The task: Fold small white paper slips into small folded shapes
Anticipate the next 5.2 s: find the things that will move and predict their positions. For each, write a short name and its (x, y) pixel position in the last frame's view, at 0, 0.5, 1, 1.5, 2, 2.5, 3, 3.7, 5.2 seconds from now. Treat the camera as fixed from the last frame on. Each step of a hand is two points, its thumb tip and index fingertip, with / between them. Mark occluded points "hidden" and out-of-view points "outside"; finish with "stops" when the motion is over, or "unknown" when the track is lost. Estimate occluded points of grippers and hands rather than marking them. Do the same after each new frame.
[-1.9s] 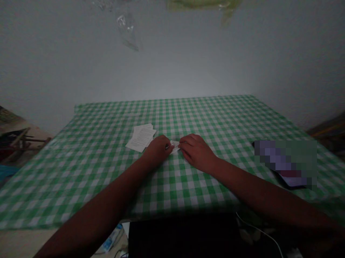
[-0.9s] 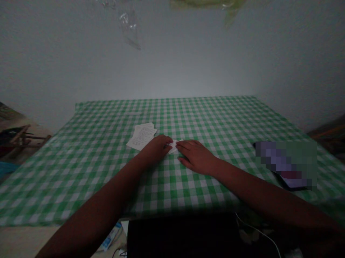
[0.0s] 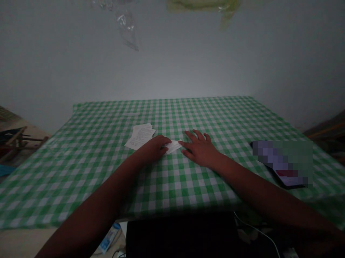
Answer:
small folded white paper slip: (174, 146) (177, 147) (178, 149) (179, 149) (180, 148) (182, 149) (178, 149) (181, 149) (181, 149)
left hand: (167, 149)/(172, 144) (174, 151)/(179, 148) (176, 151)/(180, 143) (178, 150)/(179, 147) (177, 151)/(179, 147) (176, 152)/(180, 148) (174, 153)/(181, 149) stops
right hand: (184, 151)/(180, 142) (182, 146)/(181, 145) (182, 146)/(181, 146) (180, 148)/(181, 146) (185, 143)/(188, 144) (189, 142)/(189, 141) (179, 153)/(183, 151) (180, 154)/(186, 151) (183, 148)/(188, 144)

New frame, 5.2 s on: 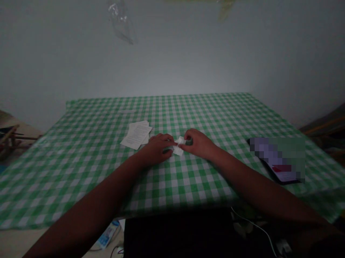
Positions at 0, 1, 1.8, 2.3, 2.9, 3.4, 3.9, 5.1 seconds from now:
small folded white paper slip: (178, 146) (180, 136) (177, 142) (176, 145) (178, 146) (177, 145) (172, 142) (172, 141)
left hand: (171, 152)/(178, 146) (170, 143)/(175, 141) (178, 155)/(175, 148) (171, 150)/(172, 150) (174, 150)/(173, 150) (174, 148)/(170, 149) (170, 144)/(167, 147) (170, 146)/(175, 144)
right hand: (180, 146)/(185, 142) (189, 132)/(190, 133) (178, 151)/(178, 153) (181, 146)/(180, 147) (182, 148)/(183, 149) (181, 145)/(184, 144) (179, 151)/(172, 145) (178, 156)/(172, 144)

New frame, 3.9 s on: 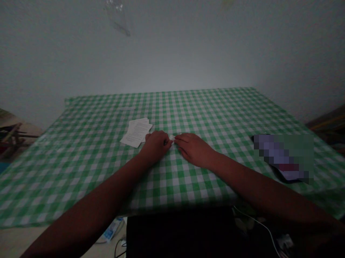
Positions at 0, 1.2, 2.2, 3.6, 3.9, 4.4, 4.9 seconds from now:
small folded white paper slip: (172, 139) (173, 139) (175, 136) (178, 143) stops
left hand: (171, 142)/(167, 145) (170, 144)/(176, 141) (170, 143)/(173, 140) (176, 150)/(178, 143) (174, 148)/(178, 143) (173, 146)/(178, 143) (172, 145)/(178, 142)
right hand: (180, 148)/(172, 143) (179, 154)/(173, 141) (184, 138)/(184, 131) (184, 135)/(189, 136) (182, 139)/(187, 139) (177, 150)/(184, 148) (179, 149)/(186, 148)

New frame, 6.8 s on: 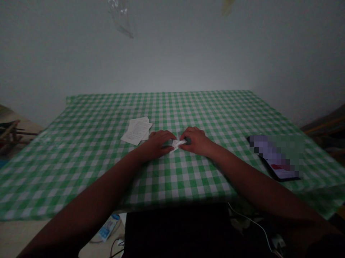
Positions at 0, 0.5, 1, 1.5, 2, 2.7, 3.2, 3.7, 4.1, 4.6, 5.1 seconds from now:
left hand: (172, 149)/(176, 141) (171, 148)/(175, 139) (171, 145)/(173, 140) (171, 146)/(174, 143) (169, 144)/(171, 144) (168, 143)/(171, 143) (167, 145)/(170, 146) (169, 146)/(170, 148) (170, 146)/(169, 145) (172, 148)/(170, 147) (169, 144)/(170, 145)
right hand: (180, 147)/(180, 141) (181, 143)/(183, 142) (180, 143)/(183, 142) (180, 144)/(181, 142) (180, 142)/(181, 143) (180, 144)/(179, 144) (179, 145)/(177, 145) (177, 148)/(175, 148) (176, 147)/(175, 147) (175, 147)/(175, 147) (183, 143)/(184, 143)

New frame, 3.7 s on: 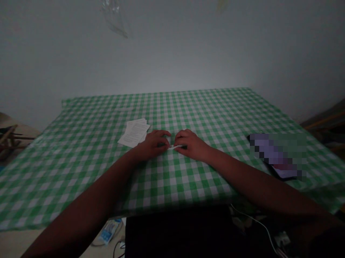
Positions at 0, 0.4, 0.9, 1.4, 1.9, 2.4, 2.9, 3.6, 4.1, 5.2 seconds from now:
small folded white paper slip: (173, 147) (173, 146) (174, 146) (175, 143) (175, 143) (175, 142) (175, 143) (174, 141) stops
left hand: (168, 148)/(169, 149) (169, 147)/(168, 147) (171, 149)/(170, 149) (168, 145)/(169, 146) (168, 145)/(170, 146) (168, 145)/(170, 146) (168, 144)/(169, 145) (167, 143)/(167, 145) (167, 143)/(166, 143) (168, 149)/(178, 143)
right hand: (176, 150)/(174, 149) (175, 149)/(174, 149) (175, 149)/(175, 148) (182, 144)/(184, 144) (181, 144)/(181, 142) (180, 144)/(181, 141) (181, 144)/(181, 143) (181, 142)/(181, 143) (181, 141)/(179, 138) (183, 142)/(181, 141)

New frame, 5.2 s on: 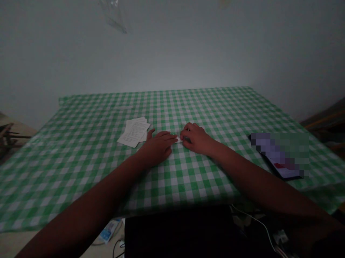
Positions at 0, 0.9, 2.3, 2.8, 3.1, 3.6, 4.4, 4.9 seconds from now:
small folded white paper slip: (177, 140) (177, 140) (171, 144) (170, 145) (170, 145) (175, 146) (177, 148) (177, 148)
left hand: (169, 148)/(179, 142) (169, 148)/(179, 142) (166, 146)/(173, 141) (165, 150)/(173, 142) (166, 148)/(173, 141) (163, 151)/(176, 145) (163, 151)/(179, 150) (166, 153)/(179, 151)
right hand: (184, 141)/(181, 140) (182, 141)/(181, 139) (180, 148)/(175, 149) (179, 148)/(175, 150) (179, 146)/(175, 149) (182, 145)/(181, 145) (184, 151)/(185, 152) (183, 149)/(184, 149)

